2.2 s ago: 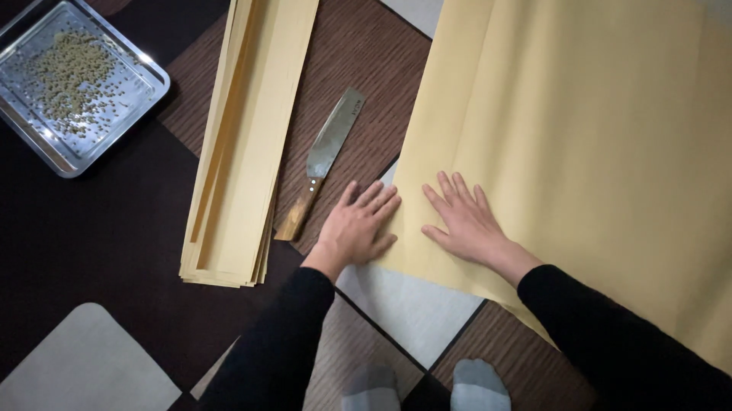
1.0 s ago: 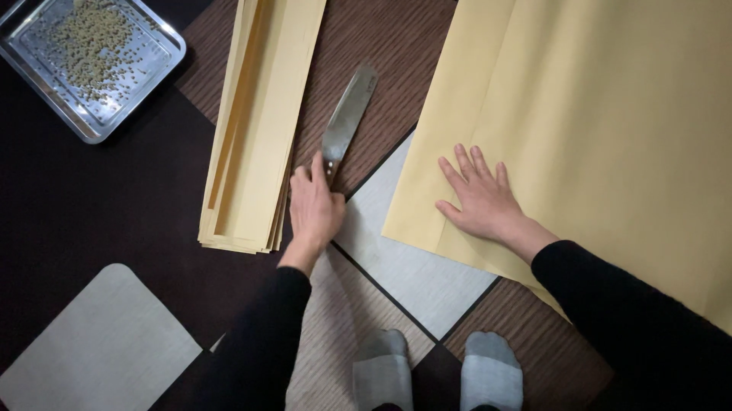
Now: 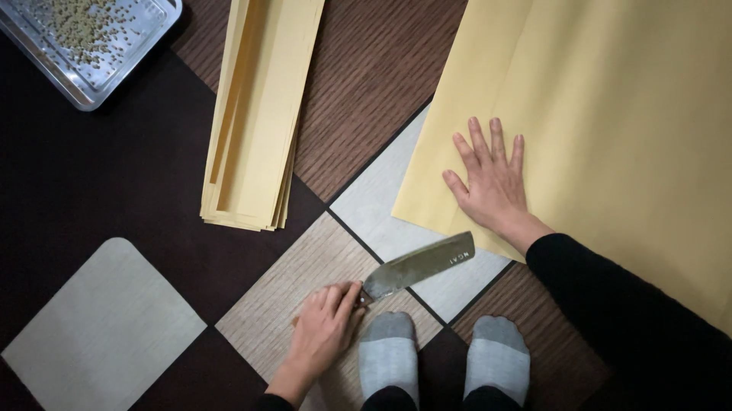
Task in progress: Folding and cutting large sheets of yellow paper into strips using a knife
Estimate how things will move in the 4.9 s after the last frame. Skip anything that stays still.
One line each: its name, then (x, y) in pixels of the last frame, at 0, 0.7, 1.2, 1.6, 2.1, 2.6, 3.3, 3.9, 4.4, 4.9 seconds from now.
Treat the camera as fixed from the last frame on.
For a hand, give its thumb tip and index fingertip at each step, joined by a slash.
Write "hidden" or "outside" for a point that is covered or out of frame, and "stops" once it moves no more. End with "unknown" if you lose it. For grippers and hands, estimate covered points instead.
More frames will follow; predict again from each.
knife with wooden handle: (387, 277) (381, 277) (371, 269) (370, 270) (370, 268) (370, 263) (372, 253) (372, 252) (374, 240) (373, 246)
large yellow paper sheet: (595, 120) (595, 120) (595, 120) (595, 120) (595, 120) (595, 120) (595, 120) (595, 120) (595, 120) (575, 138)
left hand: (365, 308)/(355, 278) (368, 312)/(354, 286) (363, 307)/(349, 282) (362, 308)/(347, 286) (363, 307)/(347, 282) (363, 299)/(349, 276) (367, 285)/(353, 264) (366, 288)/(352, 264) (367, 272)/(354, 250) (366, 277)/(353, 255)
right hand: (448, 175)/(460, 135) (446, 180)/(454, 142) (447, 183)/(455, 145) (448, 185)/(456, 147) (449, 186)/(457, 147) (451, 185)/(457, 147) (451, 186)/(459, 147) (452, 186)/(459, 148) (451, 187)/(460, 148) (449, 200)/(462, 158)

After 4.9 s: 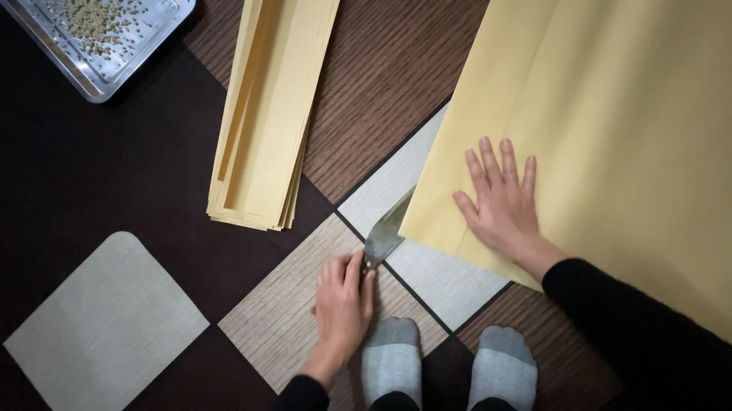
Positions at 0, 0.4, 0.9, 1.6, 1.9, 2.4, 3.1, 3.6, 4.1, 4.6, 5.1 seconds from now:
knife with wooden handle: (381, 241) (380, 246) (384, 235) (391, 213) (393, 203) (391, 208) (391, 208) (396, 212) (395, 207) (399, 195) (403, 183)
large yellow paper sheet: (597, 137) (596, 143) (605, 139) (605, 139) (605, 139) (627, 139) (634, 107) stops
left hand: (373, 271)/(360, 249) (373, 279)/(359, 255) (376, 267)/(362, 244) (384, 244)/(372, 225) (386, 234)/(375, 215) (422, 264)/(428, 229) (420, 254)/(419, 225) (386, 245)/(375, 220) (387, 240)/(374, 216) (392, 229)/(378, 205) (396, 215)/(382, 192)
right hand: (458, 194)/(473, 151) (458, 203)/(472, 160) (458, 203)/(473, 159) (457, 199)/(468, 158) (458, 198)/(468, 158) (456, 206)/(471, 166) (464, 106)/(478, 59) (466, 105)/(484, 55) (471, 100)/(484, 52) (474, 98)/(490, 50) (475, 97)/(493, 47)

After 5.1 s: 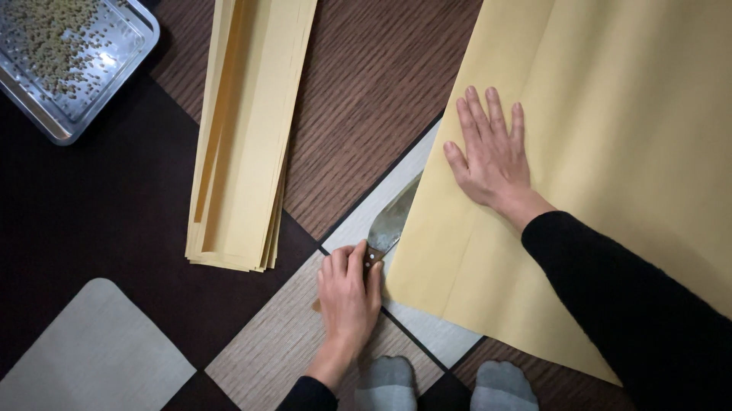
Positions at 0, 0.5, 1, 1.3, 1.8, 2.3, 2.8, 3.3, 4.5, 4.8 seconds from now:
knife with wooden handle: (384, 231) (389, 215) (393, 198) (395, 189) (399, 172) (404, 153) (407, 136) stops
left hand: (378, 264)/(363, 241) (382, 248)/(368, 223) (389, 231)/(375, 210) (391, 222)/(377, 201) (395, 206)/(380, 184) (400, 187)/(383, 165) (428, 191)/(426, 160) (446, 202)/(440, 170) (397, 186)/(379, 161) (397, 181)/(379, 159)
right hand: (450, 144)/(465, 98) (451, 143)/(468, 94) (450, 142)/(466, 94) (449, 141)/(465, 92) (450, 138)/(466, 89) (451, 136)/(468, 84) (453, 131)/(468, 84) (473, 38)/outside (485, 19)/outside (485, 17)/outside

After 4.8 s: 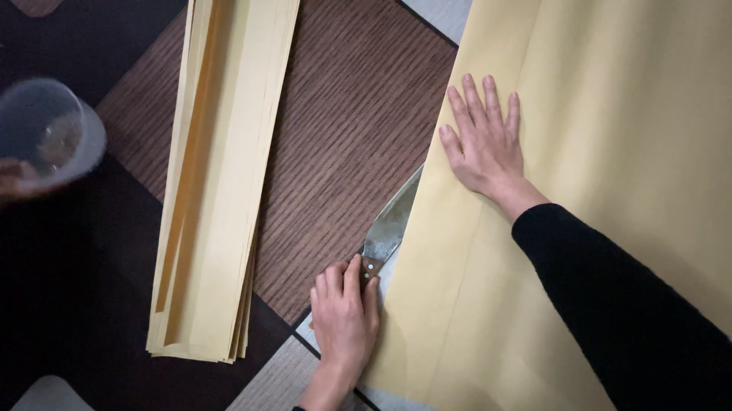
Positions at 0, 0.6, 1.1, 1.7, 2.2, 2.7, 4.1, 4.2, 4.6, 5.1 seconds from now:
knife with wooden handle: (382, 240) (388, 224) (394, 207) (400, 184) (405, 166) (410, 150) (427, 120) (429, 117) (434, 103) (439, 80)
left hand: (373, 279)/(355, 256) (377, 265)/(361, 241) (384, 245)/(366, 221) (395, 225)/(379, 202) (398, 208)/(381, 184) (402, 194)/(386, 170) (421, 161)/(405, 135) (421, 160)/(406, 133) (428, 145)/(412, 121) (432, 122)/(418, 99)
right hand: (446, 129)/(456, 89) (449, 128)/(464, 85) (451, 125)/(467, 82) (451, 125)/(470, 82) (450, 126)/(470, 78) (451, 124)/(471, 76) (454, 125)/(478, 75) (454, 124)/(479, 74) (457, 122)/(482, 71) (457, 119)/(482, 67)

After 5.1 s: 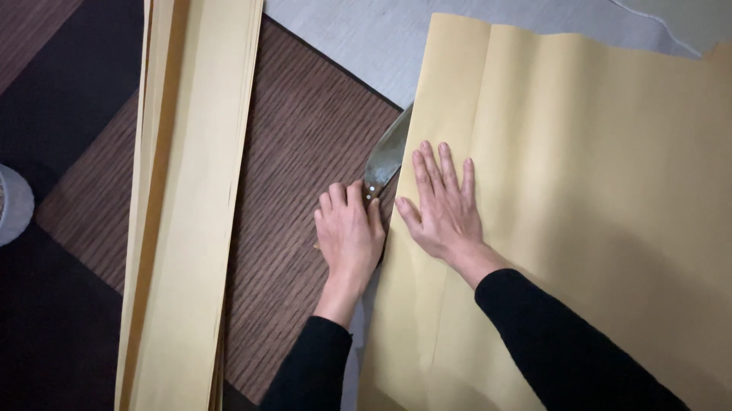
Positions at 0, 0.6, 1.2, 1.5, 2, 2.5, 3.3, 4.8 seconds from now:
knife with wooden handle: (380, 168) (386, 139) (390, 110) (394, 96) (399, 80) (403, 68) (375, 112) outside
yellow paper strip: hidden hidden hidden hidden hidden hidden (423, 207) (409, 278)
left hand: (378, 205)/(362, 186) (382, 181)/(365, 161) (386, 155)/(369, 137) (389, 143)/(372, 124) (390, 131)/(373, 111) (391, 119)/(377, 102) (375, 152)/(356, 134) outside/(346, 391)
right hand: (400, 201)/(417, 153) (401, 197)/(418, 150) (400, 195)/(417, 147) (399, 195)/(418, 147) (396, 196)/(417, 149) (395, 195)/(416, 152) (399, 201)/(414, 158) (398, 385)/(393, 333)

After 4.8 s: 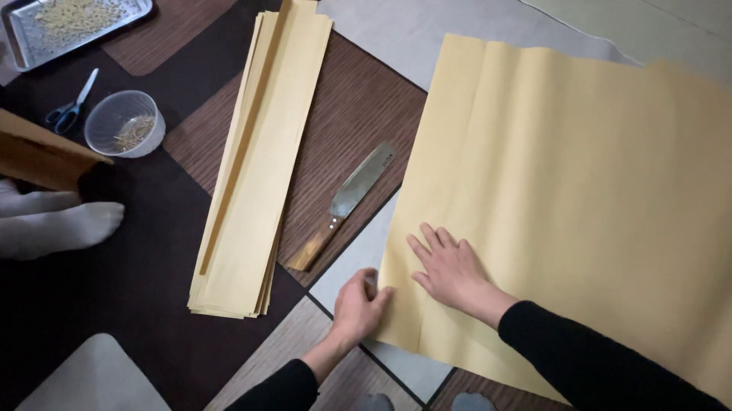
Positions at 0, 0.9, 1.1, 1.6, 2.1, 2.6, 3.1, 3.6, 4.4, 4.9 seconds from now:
yellow paper strip: (432, 183) (404, 200) (375, 212) (306, 221) (310, 220) (288, 222) (276, 229) (288, 232) (296, 157) (270, 167)
left hand: (387, 293)/(372, 275) (318, 315)/(325, 297) (300, 325)/(306, 306) (258, 360)/(263, 343) (275, 366)/(284, 357) (266, 371)/(275, 356) (251, 381)/(261, 362) (233, 408)/(243, 392) (246, 264)/(238, 262) (378, 258)/(361, 225)
right hand: (415, 273)/(416, 232) (419, 193)/(414, 195) (407, 175)/(408, 156) (333, 197)/(337, 176) (331, 179)/(330, 152) (306, 146)/(310, 104) (298, 167)/(302, 128) (324, 186)/(329, 151) (374, 218)/(366, 193) (457, 269)/(448, 240)

